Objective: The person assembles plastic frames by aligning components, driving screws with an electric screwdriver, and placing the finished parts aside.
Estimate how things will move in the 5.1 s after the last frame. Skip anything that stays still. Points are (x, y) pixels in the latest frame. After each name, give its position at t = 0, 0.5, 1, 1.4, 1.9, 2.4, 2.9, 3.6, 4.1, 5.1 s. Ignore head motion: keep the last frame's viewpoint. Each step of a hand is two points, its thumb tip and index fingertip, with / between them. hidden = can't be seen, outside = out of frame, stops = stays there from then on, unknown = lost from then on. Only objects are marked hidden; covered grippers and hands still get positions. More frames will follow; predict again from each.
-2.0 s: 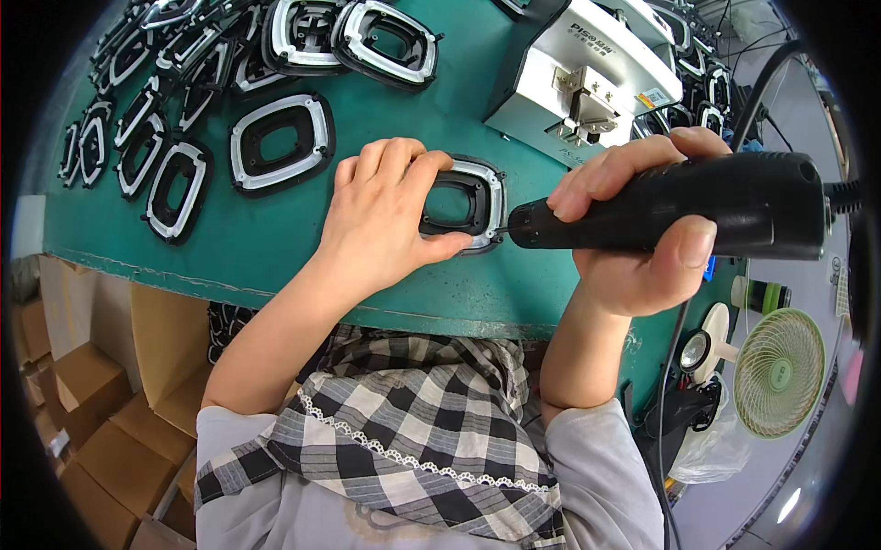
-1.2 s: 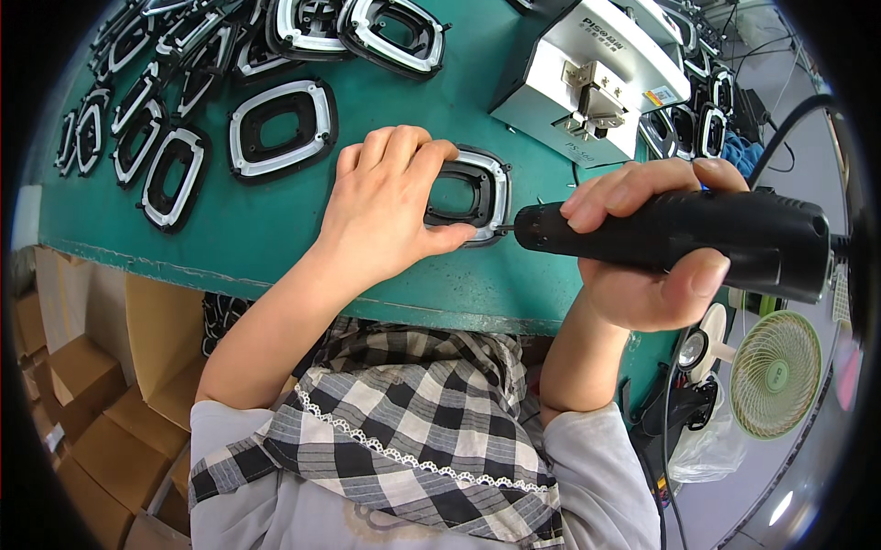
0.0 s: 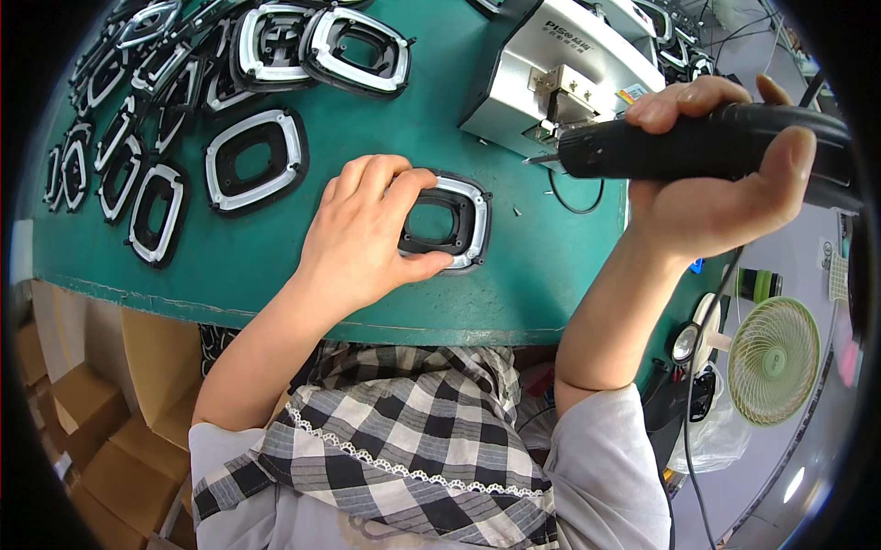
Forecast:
black electric screwdriver: (702, 148) (648, 144) (722, 156) (714, 123) (530, 54) (508, 47) (716, 127) (560, 187) (510, 180) (730, 201)
black and silver plastic frame: (432, 221) (435, 224) (434, 223) (433, 225) (435, 229) (433, 228) (439, 227) (438, 225) (433, 235) outside
left hand: (426, 256)/(427, 182) (433, 256)/(426, 183) (426, 259)/(425, 183) (414, 258)/(399, 165) (418, 261)/(399, 168) (418, 255)/(398, 173) (412, 263)/(404, 175) (417, 260)/(402, 168) (427, 257)/(403, 173) (332, 77)/(361, 47)
right hand: (805, 156)/(746, 68) (654, 131)/(631, 69) (818, 175)/(769, 87) (798, 111)/(748, 56) (536, 2)/outside (420, 42)/(467, 4) (833, 161)/(762, 57) (686, 235)/(562, 42) (403, 246)/(450, 64) (827, 256)/(791, 143)

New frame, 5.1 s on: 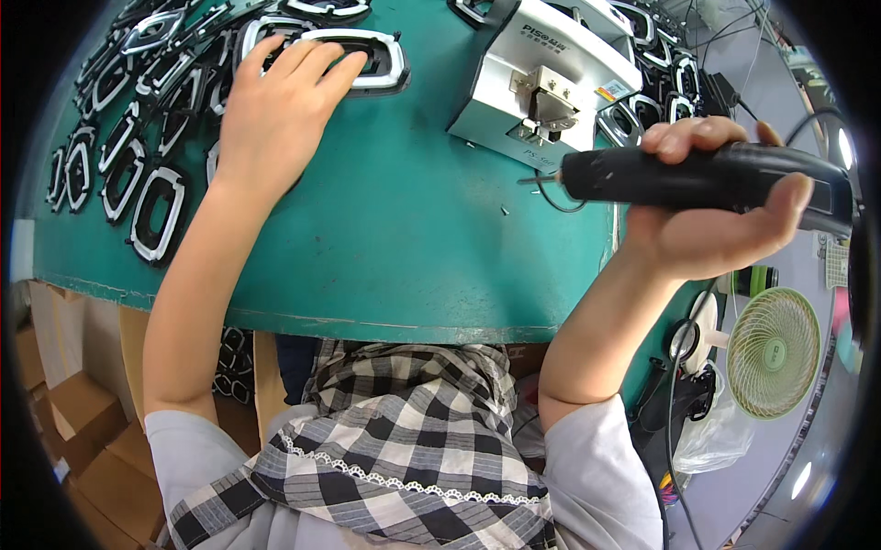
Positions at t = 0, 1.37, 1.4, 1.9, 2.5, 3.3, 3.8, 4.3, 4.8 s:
black electric screwdriver: (702, 179) (639, 207) (640, 210) (616, 200) (698, 113) (626, 137) (619, 133) (688, 106) (658, 131)
black and silver plastic frame: (351, 62) (417, 216) (417, 215) (416, 216) (422, 227) stops
left hand: (323, 85)/(351, 56) (416, 253)/(412, 180) (416, 253)/(412, 180) (416, 253)/(415, 177) (413, 265)/(415, 192) (418, 262)/(425, 190) (416, 264)/(421, 190) (399, 266)/(385, 174) (403, 262)/(398, 174)
right hand: (806, 217)/(758, 117) (674, 212)/(634, 108) (677, 221)/(636, 110) (610, 240)/(586, 110) (777, 88)/(736, 49) (641, 113)/(624, 66) (640, 113)/(605, 73) (759, 77)/(722, 49) (762, 96)/(688, 48)

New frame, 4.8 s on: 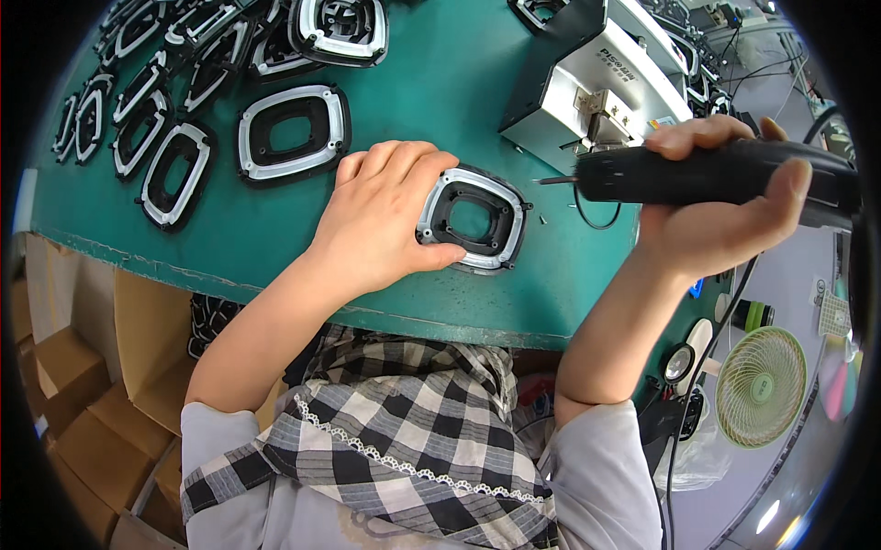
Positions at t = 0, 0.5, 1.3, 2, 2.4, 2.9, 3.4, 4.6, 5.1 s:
black electric screwdriver: (709, 176) (625, 102) (669, 124) (670, 184) (605, 185) (632, 182) (665, 198) (773, 195) (746, 184)
black and silver plastic frame: (471, 217) (478, 221) (478, 218) (475, 216) (479, 216) (462, 219) hidden outside outside
black and silver plastic frame: (340, 25) (340, 25) (340, 25) (340, 25) (340, 25) (340, 25) (336, 20) (400, 147) (395, 171)
left hand: (441, 249)/(450, 162) (448, 249)/(450, 162) (445, 249)/(452, 160) (446, 243)/(454, 156) (454, 237)/(454, 156) (436, 252)/(433, 179) (295, 69)/(332, 21) (483, 246)/(500, 222) (388, 222)/(430, 124)
right hand: (803, 173)/(748, 109) (624, 62)/(602, 26) (735, 91)/(663, 54) (767, 193)/(689, 84) (676, 210)/(588, 79) (757, 192)/(672, 82) (765, 205)/(716, 126) (831, 207)/(804, 155) (815, 184)/(779, 123)

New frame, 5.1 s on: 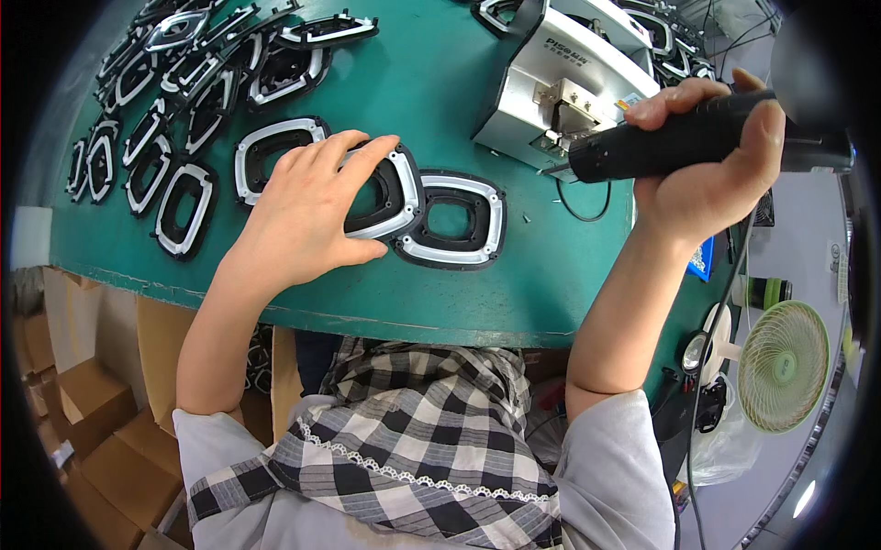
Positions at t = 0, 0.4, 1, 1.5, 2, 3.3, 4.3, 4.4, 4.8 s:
black electric screwdriver: (702, 140) (679, 201) (657, 210) (633, 221) (673, 195) (625, 140) (593, 94) (563, 82) (538, 73)
black and silver plastic frame: (363, 190) (293, 128) (296, 148) stops
left hand: (363, 238)/(389, 142) (336, 167)/(340, 77) (480, 269)/(483, 216) (439, 251)/(441, 183) (437, 258)/(440, 188) (432, 261)/(434, 191) (425, 261)/(423, 177) stops
right hand: (772, 115)/(727, 70) (783, 224)/(732, 123) (769, 240)/(711, 122) (660, 235)/(640, 134) (755, 206)/(703, 111) (587, 125)/(594, 81) (647, 43)/(585, 13) (558, 0)/(552, 14) (473, 12)/(510, 11)

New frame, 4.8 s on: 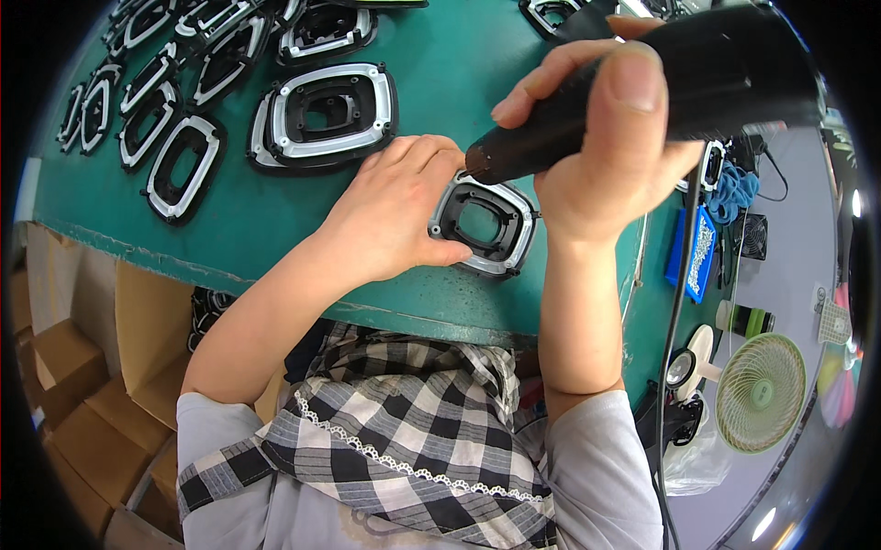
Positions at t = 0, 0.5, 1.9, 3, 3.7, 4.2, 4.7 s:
black electric screwdriver: (644, 96) (630, 93) (674, 182) (598, 165) (682, 206) (764, 192) (753, 190)
black and silver plastic frame: (482, 223) (481, 223) (480, 219) (481, 221) outside hidden hidden
black and silver plastic frame: (330, 110) (330, 110) (330, 110) (330, 110) (330, 110) (446, 104) (474, 211)
left hand: (452, 242)/(454, 160) (452, 243)/(450, 158) (447, 243)/(461, 154) (458, 236)/(458, 153) (340, 38)/outside (394, 121)/(432, 105) (466, 229)/(491, 184)
right hand: (632, 30)/(614, 25) (594, 84)/(565, 31) (767, 190)/(680, 76) (584, 216)/(544, 77) (777, 214)/(731, 140) (838, 221)/(814, 158) (819, 194)/(783, 124)

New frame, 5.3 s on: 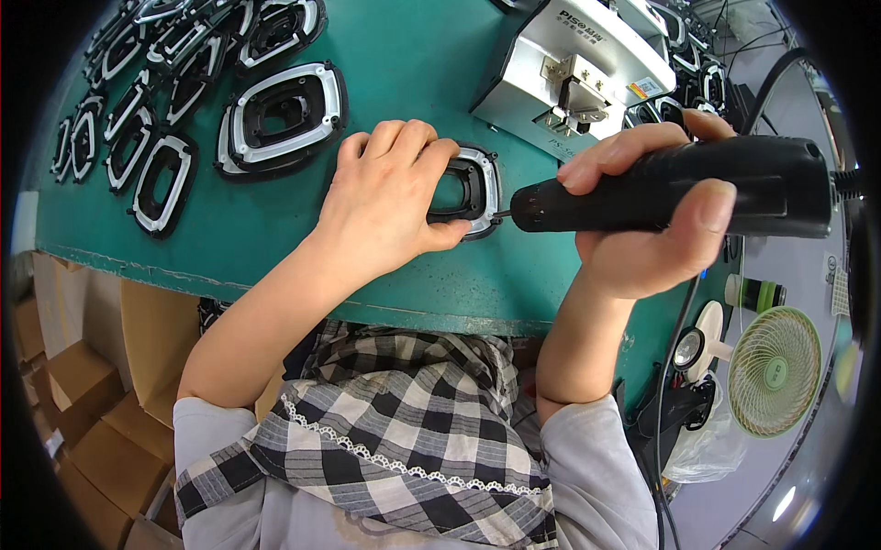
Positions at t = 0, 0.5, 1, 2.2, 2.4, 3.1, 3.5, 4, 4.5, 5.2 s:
black electric screwdriver: (672, 190) (659, 182) (724, 113) (736, 139) (723, 111) (733, 106) (646, 81) (551, 17) (716, 100) (666, 123)
black and silver plastic frame: (445, 191) (444, 192) (438, 202) (440, 203) (441, 206) (443, 208) (451, 205) stops
left hand: (452, 218)/(448, 152) (446, 219)/(450, 151) (438, 233)/(447, 164) (435, 233)/(449, 159) (435, 235)/(436, 150) (411, 237)/(418, 151) (422, 232)/(427, 147) (427, 232)/(414, 147) (421, 237)/(427, 148) (422, 235)/(427, 147)
right hand: (730, 201)/(682, 100) (710, 200)/(661, 97) (797, 102)/(759, 58) (814, 140)/(765, 77) (787, 79)/(759, 55) (785, 70)/(758, 51) (718, 36)/(649, 0) (427, 6)/outside (802, 86)/(746, 33) (768, 113)/(695, 33)

